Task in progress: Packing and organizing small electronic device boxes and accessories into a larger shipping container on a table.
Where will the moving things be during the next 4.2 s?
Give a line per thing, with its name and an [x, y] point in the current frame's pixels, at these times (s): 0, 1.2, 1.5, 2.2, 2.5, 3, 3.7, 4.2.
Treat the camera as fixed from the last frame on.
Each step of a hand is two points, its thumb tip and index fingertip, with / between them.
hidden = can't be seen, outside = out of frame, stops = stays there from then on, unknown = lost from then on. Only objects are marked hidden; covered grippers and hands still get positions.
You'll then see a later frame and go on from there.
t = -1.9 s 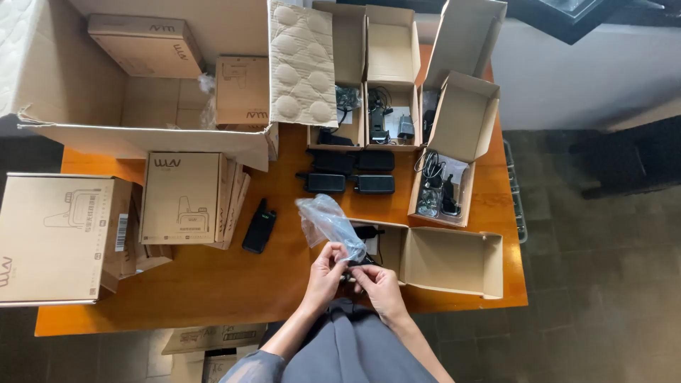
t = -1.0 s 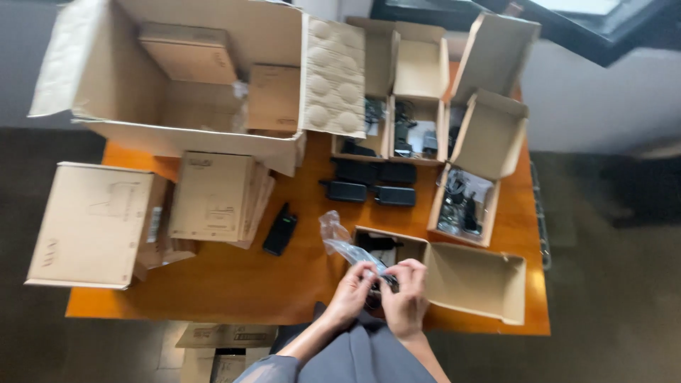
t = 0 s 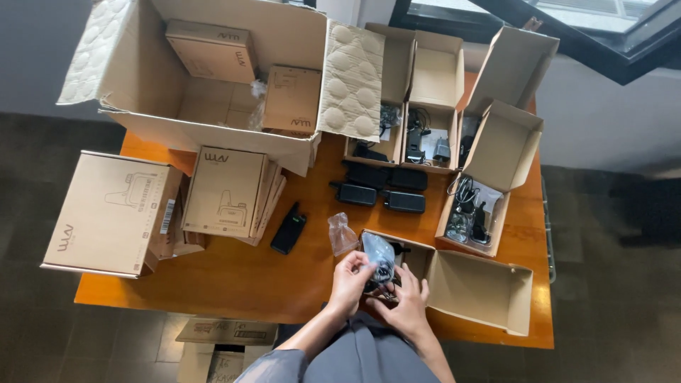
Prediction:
clear plastic bag: [378, 256] [383, 253] [368, 240] [384, 264] [371, 257] [368, 247] [377, 263] [372, 260]
black earpiece cable: [381, 277] [386, 287] [370, 272] [384, 285] [382, 279] [386, 282] [379, 263] [383, 262]
left hand: [376, 263]/[367, 266] [384, 278]/[386, 277] [365, 260]/[356, 262] [383, 274]/[380, 277] [378, 268]/[376, 273] [389, 276]/[387, 279] [376, 261]/[375, 264] [368, 259]/[370, 245]
right hand: [367, 301]/[388, 271] [386, 276]/[394, 266] [373, 296]/[377, 272] [398, 281]/[394, 277] [377, 292]/[387, 270] [384, 277]/[393, 284] [373, 290]/[373, 280] [404, 281]/[400, 265]

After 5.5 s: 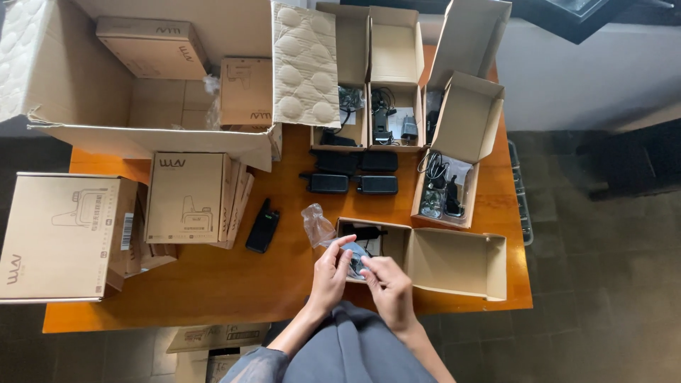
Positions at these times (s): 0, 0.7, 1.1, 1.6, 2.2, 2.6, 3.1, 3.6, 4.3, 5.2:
clear plastic bag: [354, 259] [365, 289] [375, 296] [415, 257] [389, 264] [390, 248] [402, 239] [407, 249] stops
black earpiece cable: [356, 265] [364, 294] [374, 299] [408, 256] [388, 265] [390, 249] [401, 240] [406, 245] stops
small clear zip bag: [317, 226] [317, 226] [317, 226] [317, 226] [317, 226] [317, 226] [316, 218] [354, 211] [392, 204] [334, 184]
small open cardboard box: [416, 260] [416, 260] [416, 260] [416, 260] [416, 260] [414, 258] [424, 252] [431, 256] stops
left hand: [349, 251]/[355, 238] [372, 316]/[366, 274] [369, 314]/[369, 285] [371, 275]/[381, 260] [368, 270]/[376, 258] [336, 270]/[335, 238] [329, 248]/[327, 225] [359, 235]/[360, 230] [379, 221]/[390, 193] [344, 208]/[327, 189]
right hand: [360, 274]/[363, 258] [377, 282]/[376, 283] [384, 289]/[380, 284] [438, 260]/[444, 253] [396, 278]/[395, 277] [395, 268]/[393, 264] [395, 254]/[397, 250] [363, 234]/[364, 232] [394, 219]/[397, 217] [369, 104]/[380, 78]

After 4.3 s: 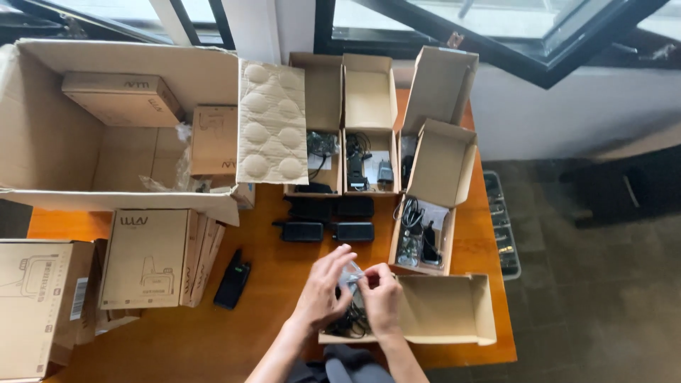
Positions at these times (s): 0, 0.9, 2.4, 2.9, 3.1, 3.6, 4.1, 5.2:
small clear zip bag: [351, 277] [298, 251] [314, 267] [314, 283] [326, 289] [323, 310] [316, 315] [301, 313]
black earpiece cable: [358, 146] [350, 137] [351, 261] [356, 296] [363, 311] [351, 327] [339, 317] [319, 317]
left hand: [344, 286]/[355, 256] [313, 262]/[297, 242] [316, 269]/[317, 239] [319, 326]/[330, 275] [338, 316]/[329, 297] [327, 329]/[340, 321] [326, 309]/[317, 306] [314, 303]/[308, 307]
right hand: [363, 279]/[365, 277] [343, 150]/[353, 124] [334, 268]/[331, 262] [335, 298]/[340, 289] [341, 309]/[345, 301] [338, 317]/[347, 317] [336, 334]/[351, 297] [327, 336]/[323, 319]

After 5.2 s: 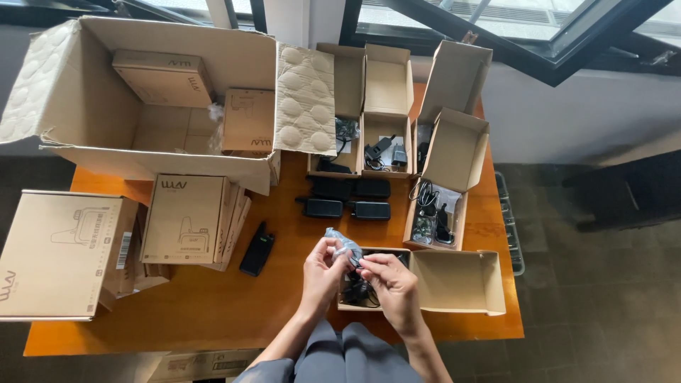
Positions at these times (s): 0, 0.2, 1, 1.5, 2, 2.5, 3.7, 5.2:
small clear zip bag: [345, 247] [345, 244] [341, 244] [344, 249] [344, 247] [356, 244] [347, 256] [358, 273]
left hand: [349, 250]/[344, 253] [352, 269]/[355, 258] [334, 245]/[332, 241] [341, 247]/[339, 249] [345, 251]/[333, 259] [354, 258]/[351, 258] [347, 259]/[345, 262] [349, 266]/[348, 270]
right hand: [363, 275]/[361, 259] [359, 269]/[357, 262] [347, 282]/[344, 262] [342, 274]/[352, 256] [362, 272]/[365, 263] [357, 274]/[359, 260] [375, 278]/[367, 281] [356, 278]/[368, 280]

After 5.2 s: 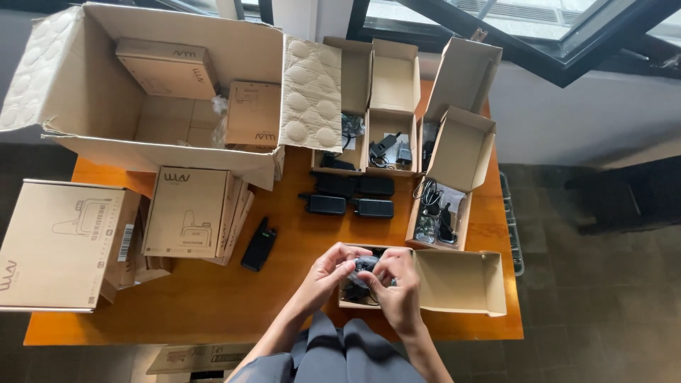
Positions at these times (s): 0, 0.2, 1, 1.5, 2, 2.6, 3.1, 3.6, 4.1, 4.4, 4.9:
small clear zip bag: [363, 270] [362, 271] [360, 283] [365, 274] [363, 268] [383, 246] [394, 123] [382, 125] [388, 124] stops
black earpiece cable: [365, 268] [363, 266] [359, 295] [361, 285] [362, 278] [385, 256] [392, 125] [382, 127] [387, 126] stops
clear zip bag with label: hidden hidden hidden hidden hidden hidden [253, 158] [253, 158] [253, 158] [261, 158] [261, 73]
left hand: [354, 263]/[353, 267] [353, 259]/[353, 261] [368, 274]/[368, 273] [368, 267]/[365, 268] [370, 260]/[369, 257] [396, 249]/[376, 230] [330, 246]/[316, 231] [258, 196]/[245, 184] [240, 145]/[239, 149] [255, 160]/[254, 159] [253, 92]/[251, 81]
right hand: [361, 275]/[373, 278] [374, 270]/[375, 257] [367, 271]/[364, 270] [378, 276]/[390, 280] [371, 275]/[381, 281] [391, 240]/[395, 247] [404, 122]/[403, 124] [384, 119]/[386, 123] [409, 174]/[411, 171] [400, 182]/[402, 180] [366, 162]/[369, 159]

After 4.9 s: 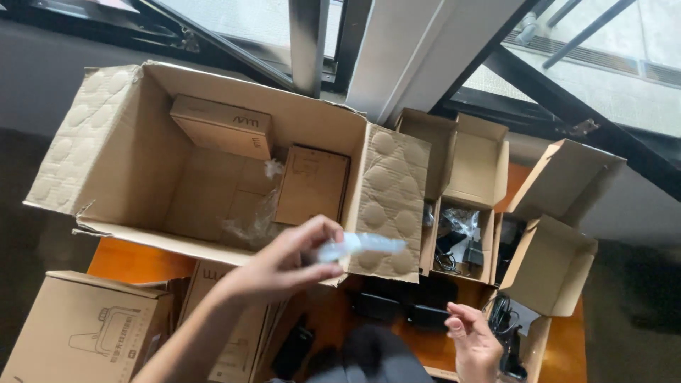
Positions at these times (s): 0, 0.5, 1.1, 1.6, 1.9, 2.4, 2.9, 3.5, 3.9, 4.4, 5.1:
clear zip bag with label: [356, 247] [440, 363] [451, 358] [481, 369] [476, 368] [461, 361] [468, 356] [450, 354] [448, 350] [460, 372] [404, 377]
small cardboard accessory box: [532, 303] [532, 303] [532, 303] [532, 303] [532, 303] [529, 314] [533, 366] stops
black earpiece cable: hidden hidden hidden hidden hidden hidden [541, 282] [541, 282] [520, 279] [650, 309] [563, 291]
left hand: [342, 272]/[340, 249] [414, 382]/[416, 361] outside outside/[489, 346] [473, 377]/[477, 347] [477, 369]/[463, 333] [483, 364]/[473, 332] [463, 361]/[452, 328] [461, 355]/[448, 323] [474, 378]/[462, 345] [416, 381]/[401, 351]
right hand: [451, 318]/[451, 306] [482, 363]/[480, 351] outside [478, 358]/[491, 368] [514, 330]/[511, 328] [583, 284]/[582, 279] outside/[577, 370] [546, 290]/[543, 274] [511, 276]/[516, 277] [634, 299]/[645, 311] [534, 276]/[536, 275]

